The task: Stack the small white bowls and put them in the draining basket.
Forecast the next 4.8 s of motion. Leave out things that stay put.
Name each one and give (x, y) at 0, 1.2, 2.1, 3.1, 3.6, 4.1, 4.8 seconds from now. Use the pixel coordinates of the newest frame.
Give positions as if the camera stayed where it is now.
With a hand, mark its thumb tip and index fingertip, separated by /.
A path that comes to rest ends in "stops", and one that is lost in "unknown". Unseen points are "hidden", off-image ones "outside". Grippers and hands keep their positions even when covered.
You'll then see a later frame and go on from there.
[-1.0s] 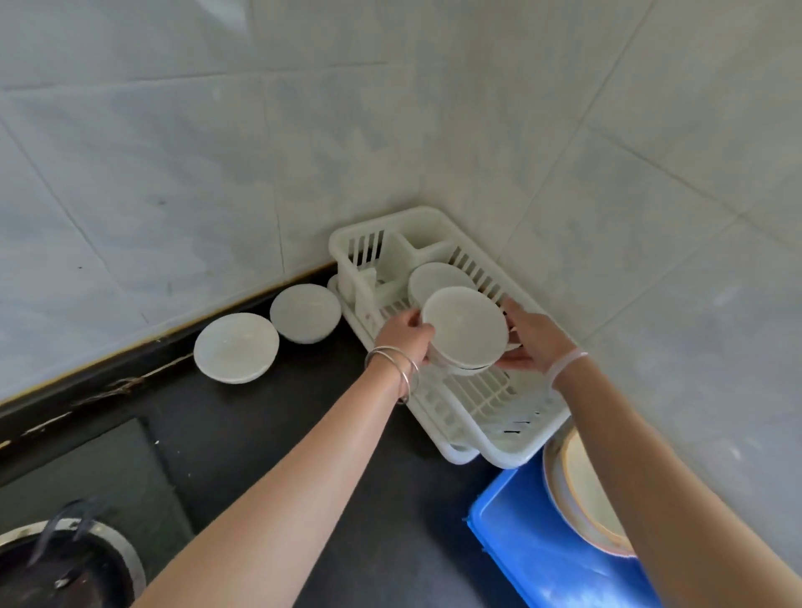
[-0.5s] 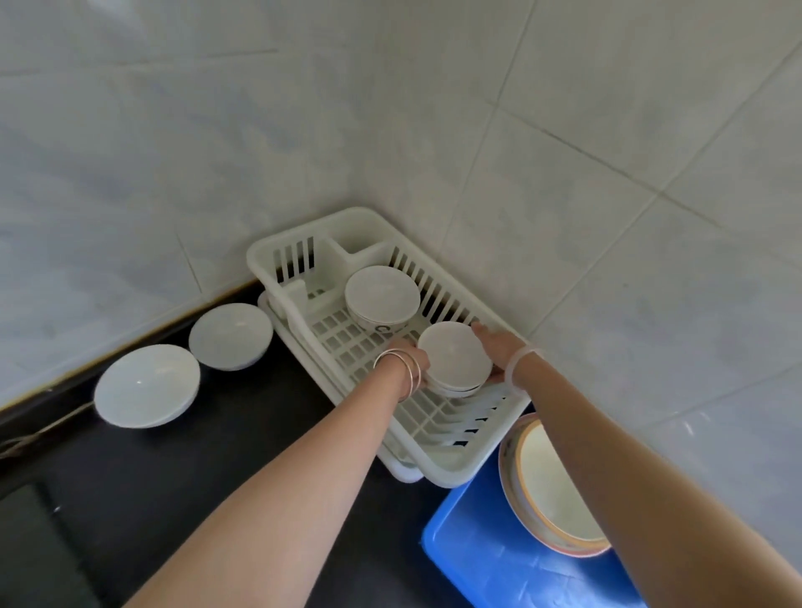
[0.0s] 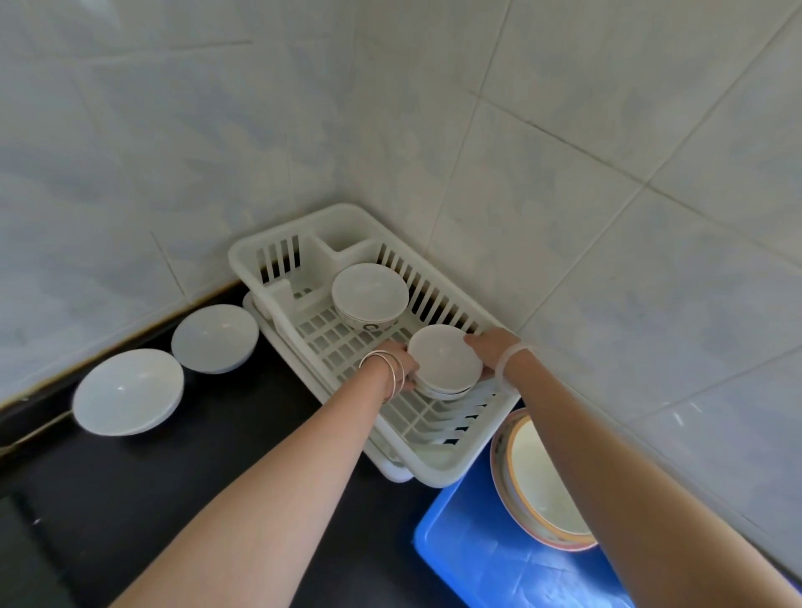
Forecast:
small white bowl: (214, 338) (214, 338) (130, 385) (244, 308) (368, 327) (372, 352) (368, 353)
wider white bowl: (128, 392) (130, 392) (134, 394) (246, 315) (369, 333) (371, 358) (366, 359)
left hand: (412, 373)/(418, 355) (112, 426)/(66, 396) (67, 407)/(83, 402) (190, 325)/(191, 297) (328, 333)/(335, 318) (331, 352)/(344, 341) (346, 330)/(343, 327)
right hand: (462, 333)/(467, 351) (231, 358)/(245, 361) (172, 378)/(178, 382) (278, 328)/(284, 301) (387, 353)/(393, 343) (383, 380)/(387, 377) (388, 375)/(388, 373)

